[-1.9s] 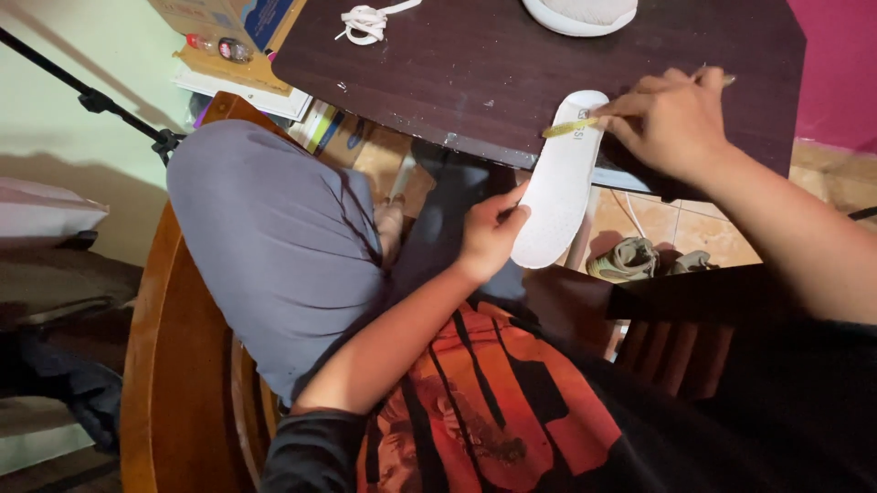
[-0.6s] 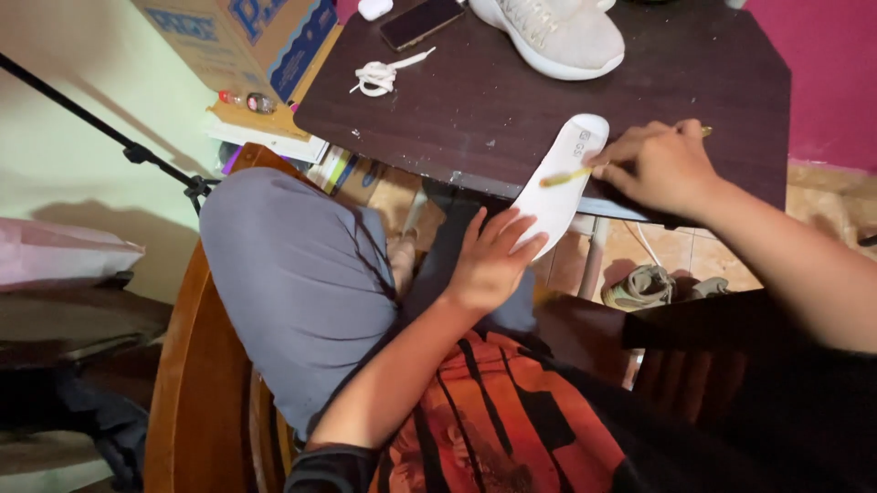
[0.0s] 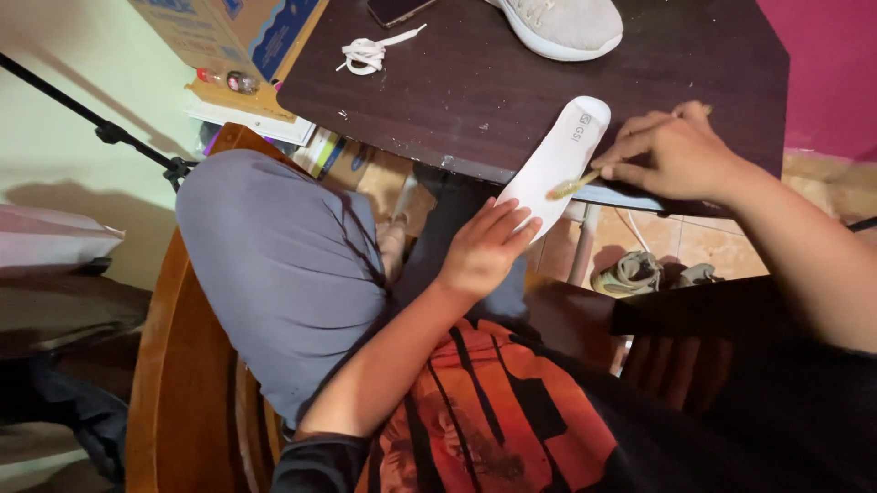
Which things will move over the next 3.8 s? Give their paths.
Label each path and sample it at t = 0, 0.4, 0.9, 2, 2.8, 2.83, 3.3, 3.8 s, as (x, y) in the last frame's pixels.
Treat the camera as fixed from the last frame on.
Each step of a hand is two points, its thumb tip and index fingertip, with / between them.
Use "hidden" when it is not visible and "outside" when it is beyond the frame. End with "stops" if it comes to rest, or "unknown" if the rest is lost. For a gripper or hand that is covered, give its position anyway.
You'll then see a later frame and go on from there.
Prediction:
white shoe insole: (554, 170) (552, 168) (552, 166) (496, 111) stops
yellow toothbrush: (600, 173) (636, 120) (591, 186) (640, 87) (805, 193) (809, 213) (840, 217) (850, 147)
left hand: (514, 230)/(537, 223) (509, 229)/(536, 222) (503, 226)/(533, 219) (257, 99)/(238, 69) (254, 155)/(219, 156) (254, 155)/(219, 156) unknown
right hand: (608, 174)/(595, 167) (636, 123)/(642, 115) (612, 189)/(588, 183) (677, 102)/(648, 74) (792, 203)/(805, 218) (801, 217)/(800, 229) (786, 237)/(834, 256) (792, 173)/(843, 199)

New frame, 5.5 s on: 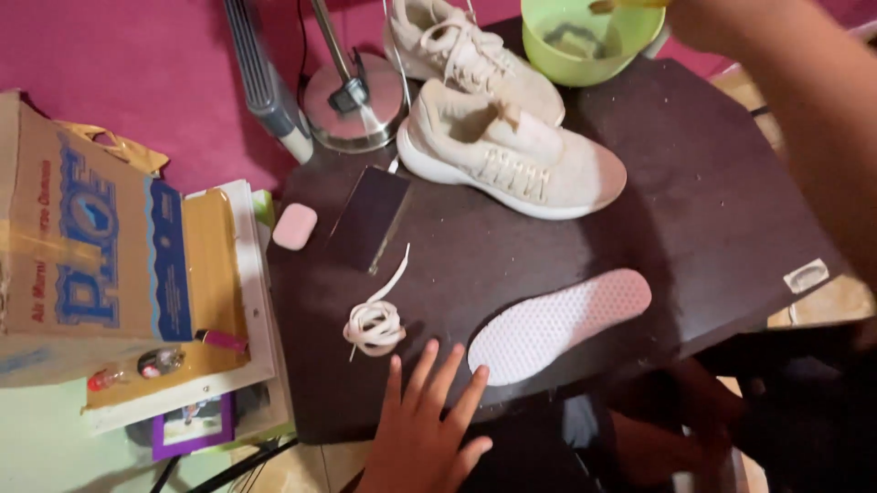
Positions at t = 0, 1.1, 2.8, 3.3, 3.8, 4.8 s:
white shoe insole: (558, 325) (558, 325) (551, 353) (556, 346) (558, 347) (550, 345)
yellow toothbrush: hidden (695, 356) hidden (591, 50) (682, 18) (613, 393)
left hand: (491, 444)/(486, 373) outside (493, 478)/(525, 400) (502, 415)/(522, 388) (490, 464)/(526, 388) (495, 473)/(518, 400)

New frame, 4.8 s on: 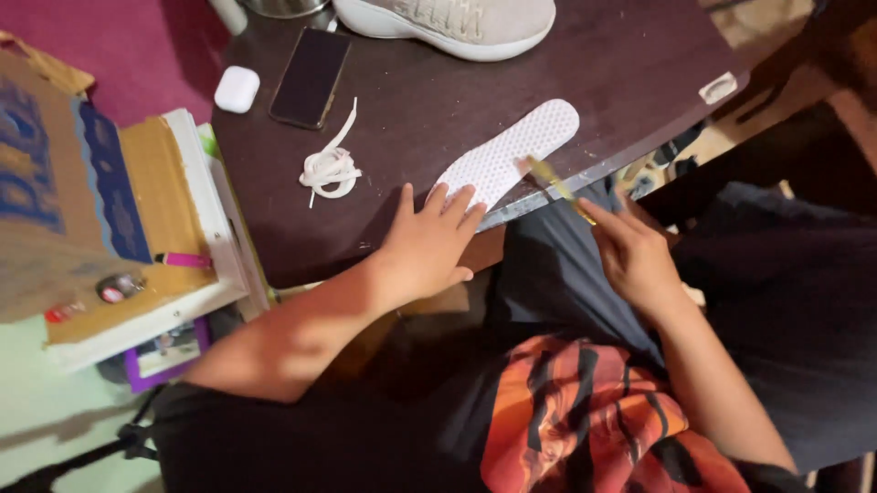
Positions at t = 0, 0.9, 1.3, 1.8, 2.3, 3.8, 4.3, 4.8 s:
white shoe insole: (504, 159) (519, 150) (524, 139) stops
yellow toothbrush: (566, 193) (561, 184) (546, 197) (554, 185) (536, 212) (539, 204) (549, 195) (541, 197)
left hand: (464, 277)/(478, 208) (473, 274)/(491, 207) (475, 268)/(482, 205) (476, 280)/(484, 212) (471, 277)/(482, 216) (469, 277)/(474, 242) (471, 279)/(474, 239) (482, 293)/(495, 240)
right hand: (593, 231)/(577, 205) (595, 230)/(575, 197) (584, 241)/(564, 213) (589, 228)/(572, 200) (577, 246)/(551, 224) (576, 235)/(560, 218) (582, 228)/(571, 209) (576, 233)/(564, 212)

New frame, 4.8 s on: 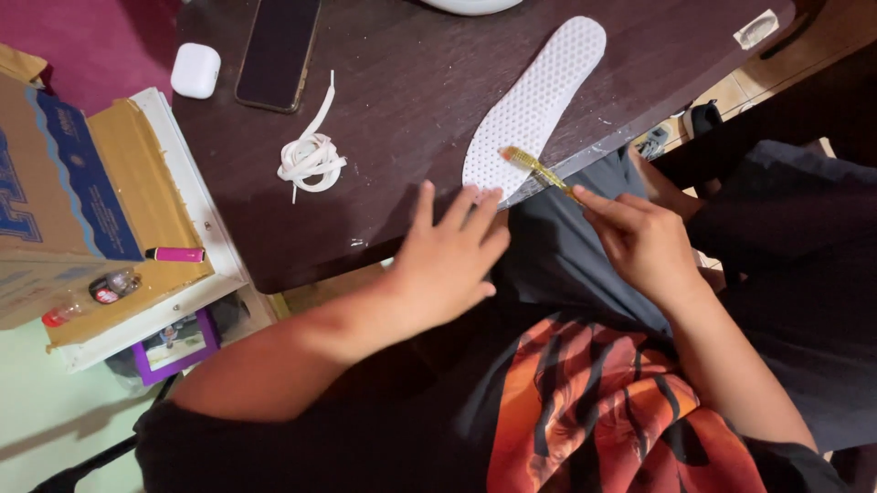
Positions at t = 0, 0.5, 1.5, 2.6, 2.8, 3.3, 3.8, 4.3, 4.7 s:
white shoe insole: (532, 111) (540, 110) (552, 117) (546, 123) stops
yellow toothbrush: (551, 178) (545, 167) (540, 158) (538, 187) (543, 179) (561, 179) (573, 165) (560, 160) (571, 144)
left hand: (488, 291)/(501, 232) (487, 303)/(500, 248) (488, 301)/(502, 246) (496, 285)/(514, 214) (499, 284)/(504, 209) (498, 283)/(501, 208) (497, 289)/(500, 213) (496, 294)/(502, 217) (498, 299)/(508, 219)
right hand: (590, 218)/(577, 195) (586, 206)/(570, 185) (579, 197)/(554, 172) (578, 214)/(560, 192) (579, 214)/(557, 190) (593, 228)/(580, 195) (594, 210)/(585, 177) (584, 201)/(581, 182) (604, 192)/(587, 151)

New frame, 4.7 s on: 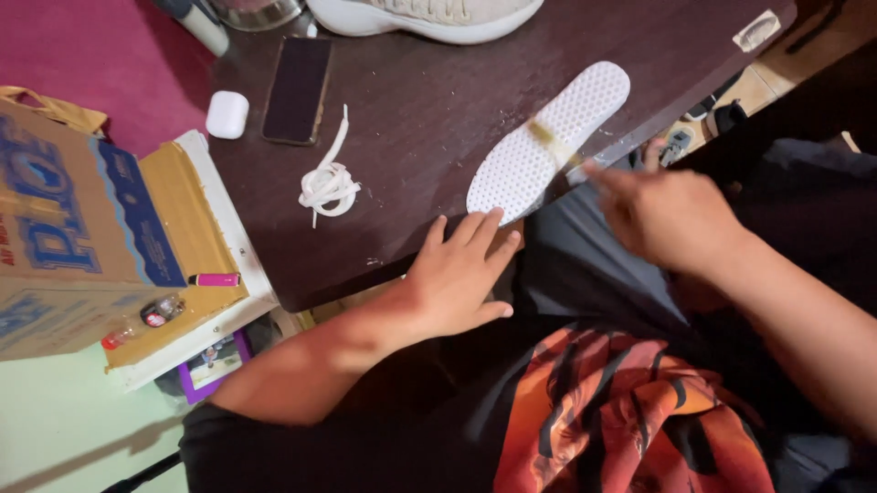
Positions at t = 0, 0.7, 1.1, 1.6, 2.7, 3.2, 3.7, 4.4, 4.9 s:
white shoe insole: (547, 141) (557, 133) (560, 135) (560, 137) (538, 159) stops
yellow toothbrush: (571, 157) (570, 159) (547, 190) (583, 199) (584, 207) (578, 203) (592, 196) (564, 215) (562, 204)
left hand: (510, 312)/(514, 233) (503, 313)/(523, 244) (502, 313)/(523, 245) (501, 308)/(520, 241) (489, 293)/(496, 230) (496, 292)/(502, 226) (495, 295)/(499, 229) (495, 295)/(499, 228) (498, 302)/(510, 232)
right hand: (607, 202)/(588, 163) (602, 198)/(582, 170) (578, 225)/(554, 196) (621, 233)/(614, 208) (614, 231)/(612, 236) (601, 227)/(604, 234) (615, 219)/(618, 229) (596, 238)/(604, 248) (594, 228)/(601, 234)

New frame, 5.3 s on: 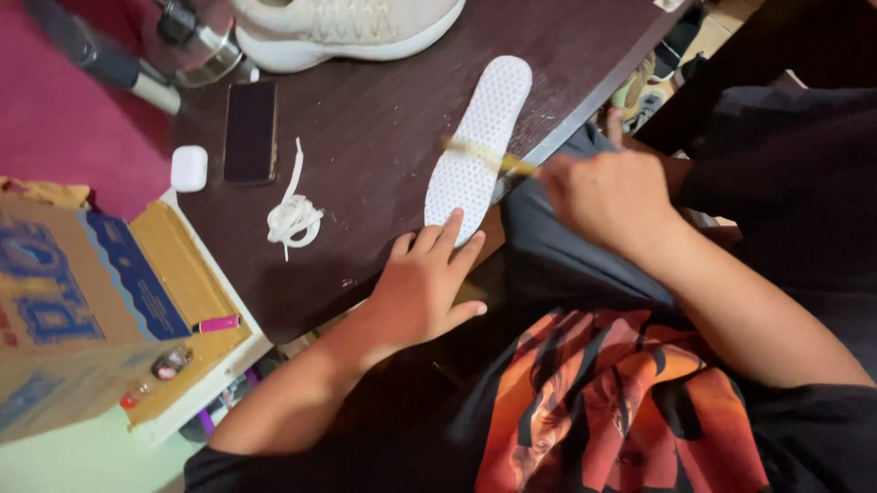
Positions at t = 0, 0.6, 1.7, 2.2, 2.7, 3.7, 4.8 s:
white shoe insole: (477, 149) (480, 150) (491, 131) (491, 132) (491, 130) (489, 129) (484, 133)
yellow toothbrush: (510, 163) (487, 199) (501, 162) (496, 185) (526, 194) (543, 172) (549, 167)
left hand: (480, 305)/(479, 237) (478, 309)/(473, 238) (469, 303)/(464, 242) (471, 306)/(468, 241) (472, 303)/(471, 239) (471, 309)/(469, 244) (476, 295)/(457, 297)
right hand: (546, 177)/(565, 179) (519, 211)/(532, 208) (537, 187)/(550, 176) (529, 196)/(537, 193) (564, 214)/(566, 204) (583, 196)/(581, 192) (583, 192)/(573, 196)

